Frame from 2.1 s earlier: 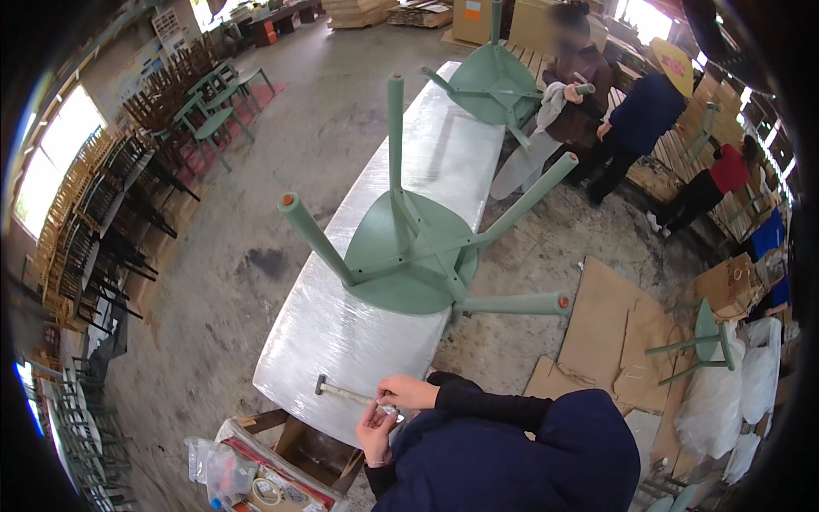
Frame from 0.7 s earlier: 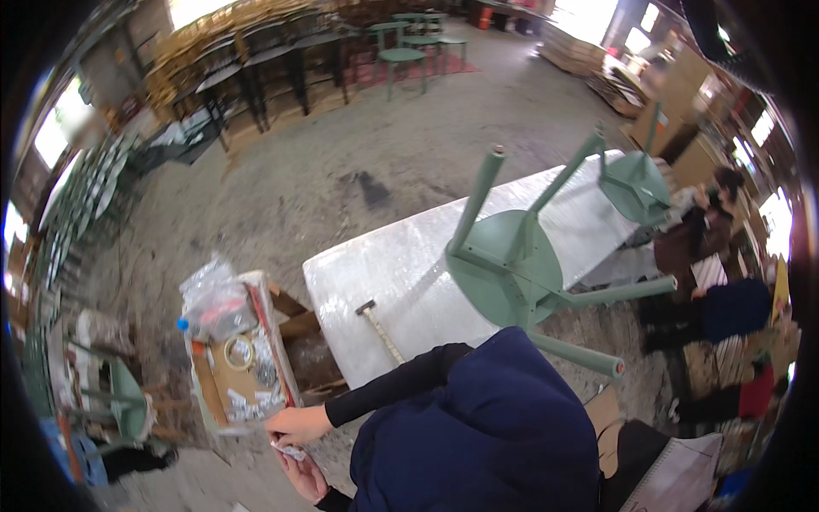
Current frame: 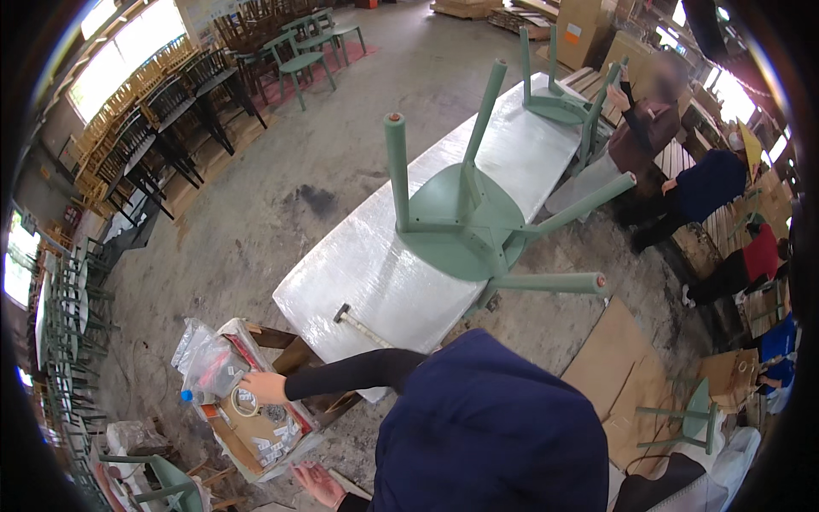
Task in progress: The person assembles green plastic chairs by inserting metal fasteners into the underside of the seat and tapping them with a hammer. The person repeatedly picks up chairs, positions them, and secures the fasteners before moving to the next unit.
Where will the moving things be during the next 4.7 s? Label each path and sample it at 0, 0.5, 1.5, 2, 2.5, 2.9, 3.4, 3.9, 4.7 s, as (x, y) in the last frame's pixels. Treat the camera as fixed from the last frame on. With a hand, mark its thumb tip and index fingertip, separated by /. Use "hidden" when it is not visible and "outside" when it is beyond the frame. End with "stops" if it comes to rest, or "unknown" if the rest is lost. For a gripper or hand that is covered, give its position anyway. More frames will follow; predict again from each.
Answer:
small metal nameplate: (285, 462) (262, 455) (383, 365) (266, 427) (250, 413) (253, 435) (252, 420) (260, 404) (404, 333)
left hand: (299, 469)/(291, 462) (258, 451)/(250, 444) (374, 343)/(377, 343) (259, 411)/(262, 411) (246, 402)/(248, 399) (243, 420)/(247, 420) (248, 413)/(246, 408) (268, 407)/(265, 401) (408, 336)/(407, 335)
right hand: (259, 402)/(247, 388) (272, 415)/(272, 409) (396, 371)/(393, 368) (279, 412)/(278, 408) (277, 417)/(275, 412) (284, 422)/(281, 416) (268, 419)/(269, 415) (265, 402)/(265, 403) (421, 332)/(413, 334)

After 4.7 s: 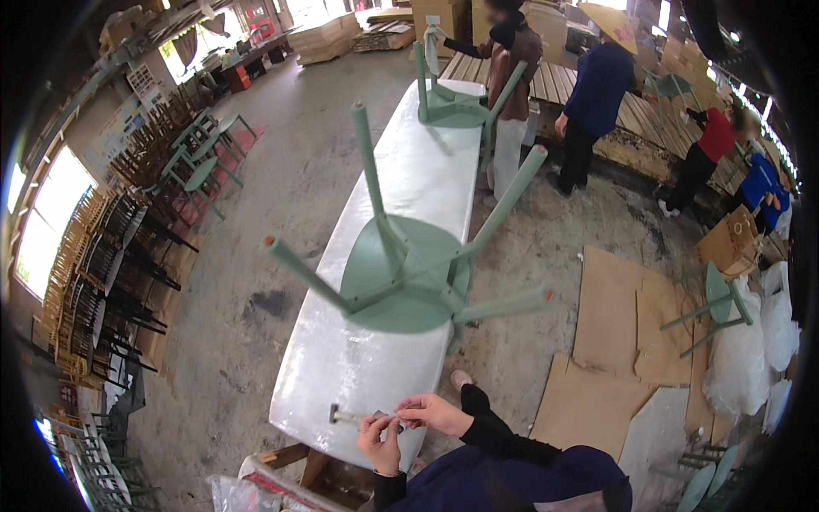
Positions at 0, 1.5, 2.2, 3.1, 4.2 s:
hammer with pale handle: (352, 417) (352, 417) (352, 417) (358, 413) (463, 245)
small metal nameplate: (388, 419) (399, 317) (392, 345) (341, 429) (413, 305)
left hand: (393, 419)/(391, 419) (383, 333)/(374, 325) (379, 358)/(372, 353) (347, 439)/(338, 436) (412, 318)/(407, 317)
right hand: (402, 412)/(396, 416) (428, 316)/(426, 310) (416, 341)/(412, 335) (377, 421)/(373, 411) (478, 274)/(481, 267)

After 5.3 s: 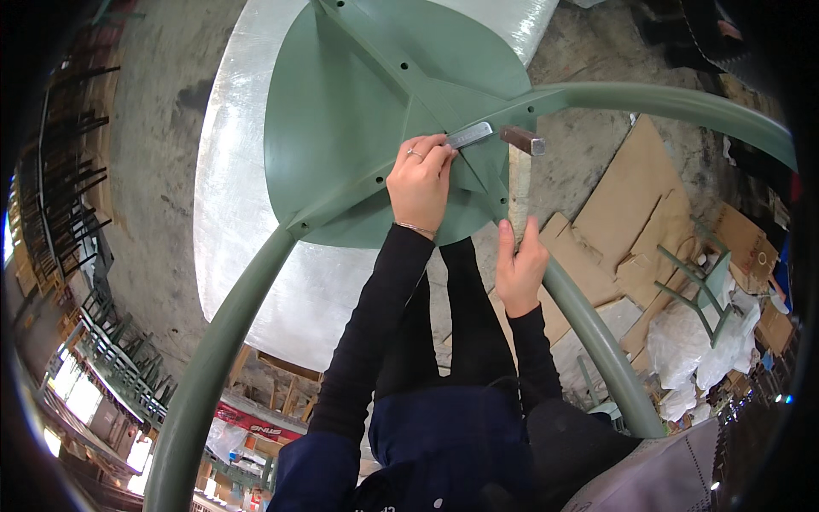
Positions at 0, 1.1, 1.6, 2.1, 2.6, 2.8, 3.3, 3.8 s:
hammer with pale handle: (520, 186) (476, 186) (496, 203) (561, 210) (502, 177) (492, 312) (536, 283) (632, 229)
left hand: (452, 153)/(446, 150) (447, 155)/(438, 140) (445, 178)/(387, 128) (446, 177)/(382, 126) (439, 174)/(353, 115) (441, 176)/(357, 115) (434, 156)/(362, 102) (469, 283)/(444, 298)
right hand: (501, 223)/(510, 223) (477, 225)/(492, 225) (490, 237)/(503, 235) (512, 228)/(527, 217) (484, 220)/(500, 214) (482, 325)/(498, 308) (533, 295)/(538, 291) (626, 237)/(627, 235)

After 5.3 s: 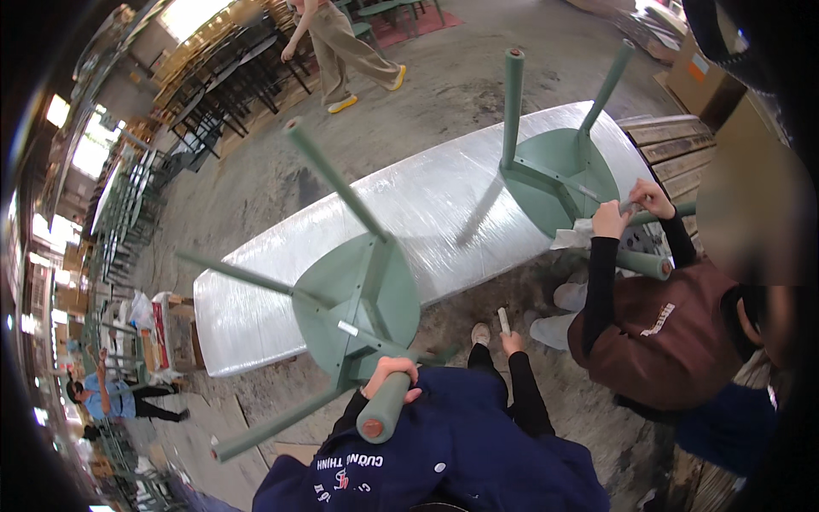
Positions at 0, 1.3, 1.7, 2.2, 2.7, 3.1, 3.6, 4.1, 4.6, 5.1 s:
hammer with pale handle: (504, 323) hidden hidden hidden hidden hidden hidden hidden (361, 383) (246, 360)
green chair: (358, 307) (434, 247) (434, 246) (429, 244) (426, 239) (426, 239) (426, 239) (426, 239) (426, 239) hidden
left hand: (419, 391)/(412, 380) (524, 338)/(526, 319) (525, 338)/(530, 319) (530, 334)/(528, 317) (599, 325)/(578, 341) (567, 370)/(552, 371) (512, 410)/(497, 413) (341, 447)/(338, 450) (329, 456)/(335, 457) (362, 478)/(365, 475)
right hand: (501, 335)/(507, 339) (598, 334)/(593, 343) (599, 346)/(592, 354) (601, 333)/(598, 338) (610, 333)/(606, 339) (600, 333)/(595, 329) (569, 318)/(553, 320) (437, 352)/(447, 350) (371, 380)/(377, 369) (260, 367)/(260, 356)

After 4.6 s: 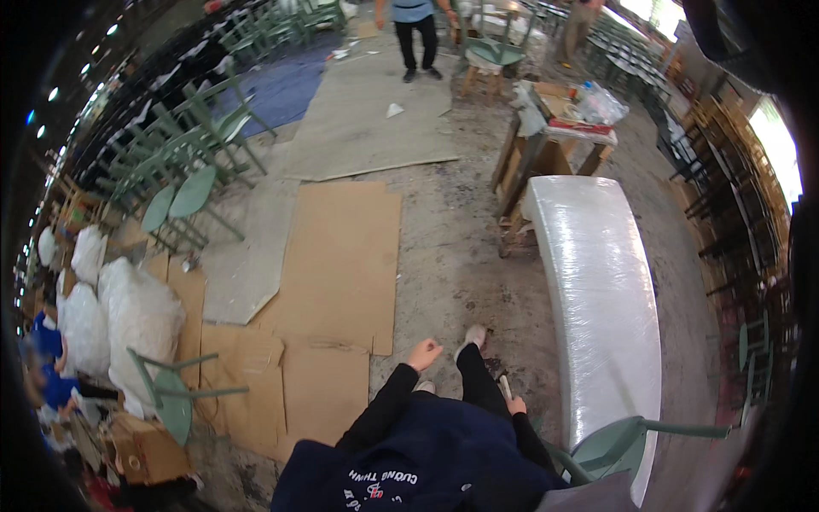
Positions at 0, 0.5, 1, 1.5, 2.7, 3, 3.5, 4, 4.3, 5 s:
hammer with pale handle: (505, 388) (553, 253) (575, 221) stops
green chair: (493, 52) (493, 52) (493, 52) (493, 52) (493, 52) (493, 52) (333, 101) (328, 98) (314, 91) (327, 156)
left hand: (440, 349)/(434, 351) (384, 352)/(388, 357) (405, 292)/(403, 296) (408, 281)/(405, 284) (301, 248)/(303, 251) (309, 228)/(312, 232) (301, 209)/(305, 214) (278, 154)/(278, 159) (284, 104)/(283, 109) (303, 155)/(300, 162)
right hand: (503, 396)/(509, 399) (544, 272)/(552, 272) (555, 254)/(560, 249) (513, 322)/(515, 326) (396, 186)/(399, 190) (367, 148)/(370, 151) (355, 62)/(353, 55) (346, 65)/(356, 61) (337, 68)/(344, 70) (355, 144)/(362, 148)

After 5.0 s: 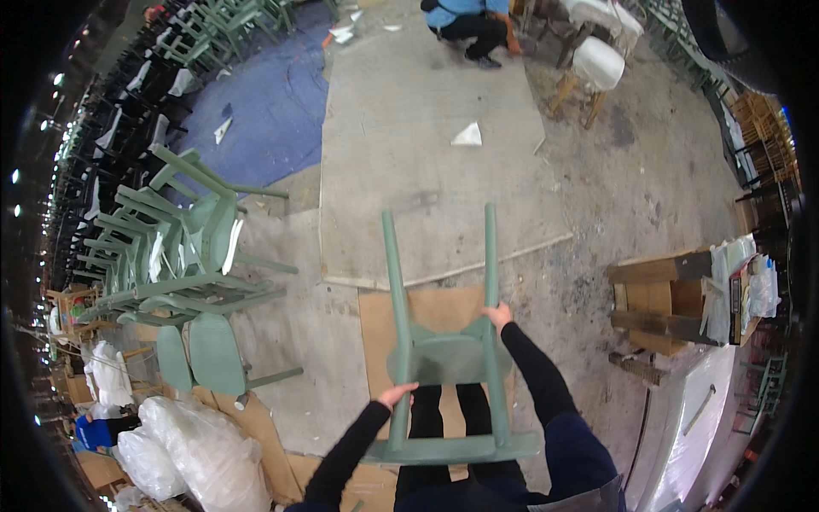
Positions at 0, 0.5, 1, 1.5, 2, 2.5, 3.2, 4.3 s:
green chair: (449, 358) (483, 359) (606, 491) outside (680, 508) (685, 480) (683, 483) (681, 475)
left hand: (417, 384)/(412, 392) (417, 414)/(413, 418) outside/(526, 497) outside (666, 508)/(660, 499) outside/(690, 508) outside (731, 345)/(733, 337)
right hand: (480, 310)/(487, 305) (537, 368)/(554, 351) outside outside unknown

